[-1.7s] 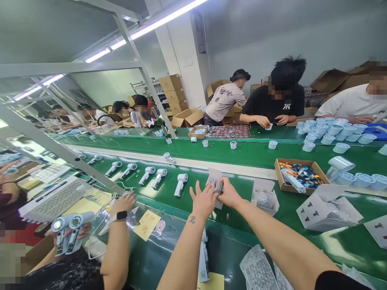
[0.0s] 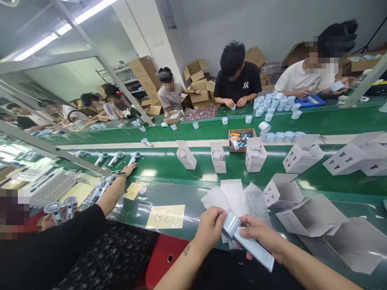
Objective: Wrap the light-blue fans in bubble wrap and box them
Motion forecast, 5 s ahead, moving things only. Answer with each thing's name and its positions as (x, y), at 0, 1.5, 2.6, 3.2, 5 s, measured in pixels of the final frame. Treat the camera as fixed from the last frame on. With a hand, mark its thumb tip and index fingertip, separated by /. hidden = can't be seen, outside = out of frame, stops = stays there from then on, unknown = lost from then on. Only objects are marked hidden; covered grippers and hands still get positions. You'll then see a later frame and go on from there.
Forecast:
small white carton: (282, 192) (282, 192) hidden (194, 194) (188, 154)
light-blue handheld fan: (247, 241) (283, 228) (184, 183) (194, 196) hidden
bubble wrap pouch: (216, 205) (281, 233) (177, 183) (192, 196) hidden
left hand: (223, 215)/(226, 219) (266, 229)/(260, 222) (161, 181)/(160, 180) (188, 200)/(190, 191) outside
right hand: (238, 231)/(235, 224) (297, 227)/(304, 236) unknown

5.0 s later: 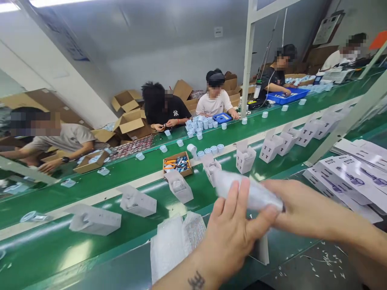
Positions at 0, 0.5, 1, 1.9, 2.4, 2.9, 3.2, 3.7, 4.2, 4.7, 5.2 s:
small white carton: (95, 220) (95, 220) (95, 220) (95, 220) (102, 221) (94, 220) (119, 210) stops
small white carton: hidden (223, 242) (208, 237) (56, 282) (49, 243) (58, 234) (80, 228) stops
small white carton: (260, 246) (260, 246) (260, 246) (260, 246) (260, 246) (260, 246) (260, 246) (260, 246) (260, 246) (220, 217) (197, 227)
bubble-wrapped light-blue fan: (249, 193) (191, 226) (198, 237) hidden hidden hidden hidden hidden hidden hidden hidden
bubble wrap pouch: hidden hidden hidden hidden hidden hidden (195, 236) (194, 248) (184, 273) (181, 271) outside
left hand: (249, 226)/(268, 212) (179, 214)/(173, 208) (208, 240)/(201, 236) (42, 288)/(50, 288) (52, 240)/(57, 241) (65, 233)/(60, 234) outside/(165, 282) outside/(187, 257) (160, 271)/(163, 265) (174, 261)/(175, 262) outside
right hand: (264, 207)/(263, 198) (227, 215)/(227, 219) (214, 222)/(216, 224) (117, 274)/(127, 249) (113, 231)/(116, 213) (109, 241)/(113, 227) (192, 270)/(192, 238) (196, 252)/(192, 254) unknown

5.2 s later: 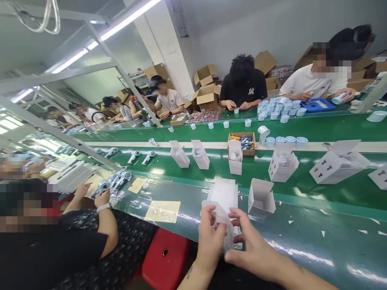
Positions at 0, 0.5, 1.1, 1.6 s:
bubble wrap pouch: (220, 223) (221, 231) (216, 236) (219, 237)
left hand: (219, 223)/(213, 209) (214, 245)/(222, 242) (191, 249)/(194, 241) (201, 208)/(204, 215)
right hand: (235, 243)/(235, 215) (244, 222)/(229, 214) (228, 196)/(229, 199) (217, 207)/(222, 216)

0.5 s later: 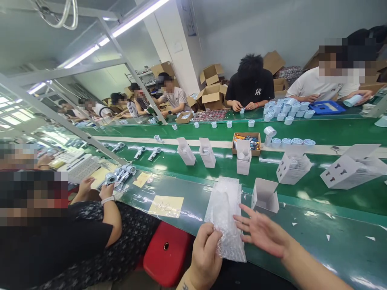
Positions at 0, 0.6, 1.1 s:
left hand: (218, 239)/(226, 236) (195, 241)/(198, 234) (206, 203)/(208, 209)
right hand: (248, 218)/(232, 210) (233, 193)/(233, 195) (221, 202)/(226, 211)

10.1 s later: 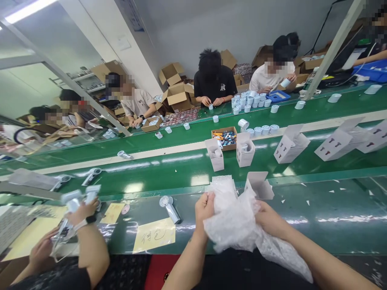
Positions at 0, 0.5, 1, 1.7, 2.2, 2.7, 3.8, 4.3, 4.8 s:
bubble wrap pouch: (283, 255) (315, 264) (313, 258) (291, 252) (304, 234) hidden (171, 233) (138, 254) (154, 266)
bubble wrap sheets: (231, 222) (245, 189) (227, 194) (228, 203) (241, 203) (227, 203) (234, 207) stops
left hand: (213, 192)/(213, 202) (216, 183)/(213, 183) (222, 196)/(215, 195) (222, 206)/(221, 198) (238, 222)/(237, 211) (225, 202)/(222, 200) (183, 263)/(172, 246) (119, 245)/(135, 245) (148, 262)/(158, 252)
right hand: (246, 218)/(236, 209) (256, 210)/(259, 217) (261, 196)/(243, 199) (248, 197)/(250, 203) (267, 192)/(265, 188) unknown

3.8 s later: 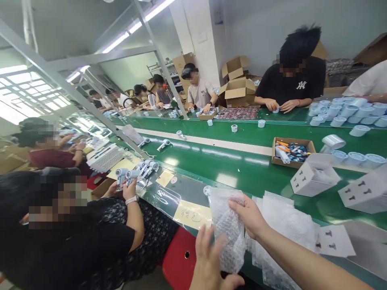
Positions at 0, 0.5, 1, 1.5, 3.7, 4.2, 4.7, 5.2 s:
small white carton: (345, 242) (345, 242) (345, 242) (345, 242) (327, 220) (334, 229) (321, 183) (287, 165)
light-blue handheld fan: (208, 193) (208, 193) (210, 195) (260, 255) (375, 246) (352, 236) (329, 185) (291, 165)
bubble wrap pouch: (228, 228) (195, 227) (203, 246) (229, 203) outside (369, 241) (340, 186) (296, 164)
left hand: (230, 263)/(219, 237) (184, 211)/(191, 217) (201, 240)/(205, 234) (246, 226)/(247, 229) outside (372, 255)/(367, 237) (303, 228)/(301, 221) (279, 251)/(285, 246)
right hand: (229, 200)/(229, 198) (205, 229)/(193, 228) (206, 202)/(210, 194) (267, 259)/(245, 229) (344, 250)/(354, 227) (351, 253)/(356, 227) (342, 200)/(345, 176) (304, 178)/(307, 163)

